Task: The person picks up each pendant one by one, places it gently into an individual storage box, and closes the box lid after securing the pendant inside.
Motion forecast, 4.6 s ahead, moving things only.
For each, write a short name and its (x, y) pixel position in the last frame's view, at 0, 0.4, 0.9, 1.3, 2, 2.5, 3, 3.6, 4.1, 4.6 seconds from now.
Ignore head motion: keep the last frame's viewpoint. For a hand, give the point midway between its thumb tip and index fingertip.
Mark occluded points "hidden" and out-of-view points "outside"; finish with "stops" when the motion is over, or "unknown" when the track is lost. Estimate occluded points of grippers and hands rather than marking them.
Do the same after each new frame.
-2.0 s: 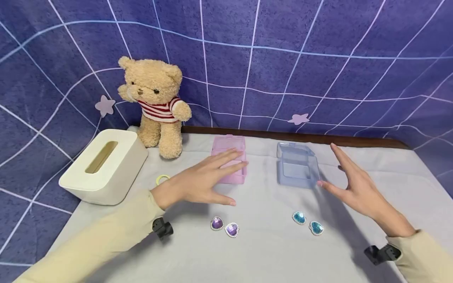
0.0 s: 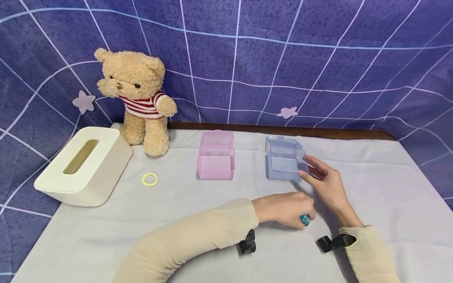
blue heart gem pendant: (305, 220) (306, 209) (297, 167) (292, 159) (290, 165) (289, 167) stops
left hand: (301, 226) (303, 214) (297, 171) (287, 163) (286, 168) (289, 166) (300, 193) (285, 216) stops

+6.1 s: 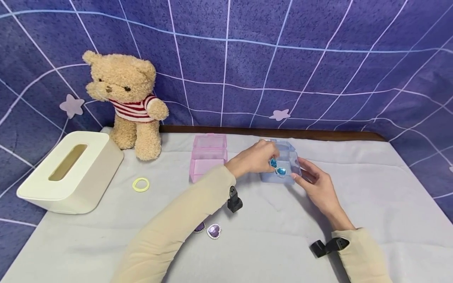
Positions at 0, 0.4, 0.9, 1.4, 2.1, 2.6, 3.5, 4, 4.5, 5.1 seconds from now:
blue heart gem pendant: (273, 163) (271, 166) (269, 169) stops
purple heart gem pendant: (214, 231) (214, 231) (214, 231) (214, 231) (214, 232) (214, 232) (215, 232) (214, 213) (209, 163) (212, 163)
left hand: (269, 166) (269, 166) (274, 164) (242, 202) (212, 236) (209, 238) (211, 237) (213, 215) (208, 165) (211, 166)
right hand: (291, 166) (291, 166) (291, 167) (292, 166) (227, 166) (218, 168) stops

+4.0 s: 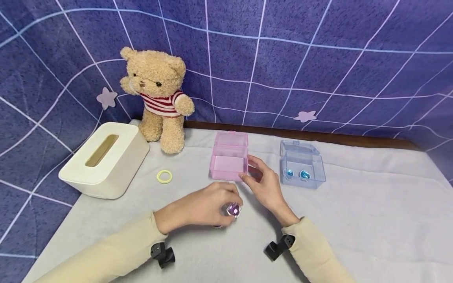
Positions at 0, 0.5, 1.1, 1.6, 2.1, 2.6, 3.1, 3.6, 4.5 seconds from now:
purple heart gem pendant: (234, 210) (231, 161) (234, 161) (237, 165) stops
purple heart gem pendant: (217, 222) (217, 222) (217, 222) (217, 222) (217, 222) (217, 222) (218, 220) (219, 220) (221, 158)
left hand: (234, 212) (230, 163) (232, 163) (235, 166) (235, 163) (226, 186) (217, 224) (217, 225) (220, 159)

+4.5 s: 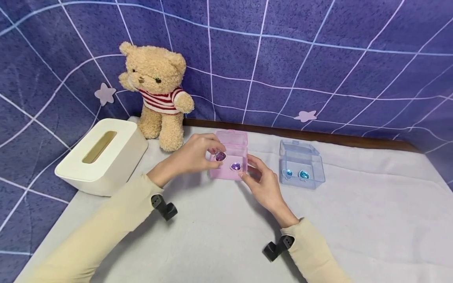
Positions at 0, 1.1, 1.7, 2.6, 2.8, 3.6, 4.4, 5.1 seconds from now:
purple heart gem pendant: (220, 156) (223, 166) stops
left hand: (219, 158) (222, 162) (216, 134) (213, 127) (214, 138) (218, 160) (259, 134) (282, 141)

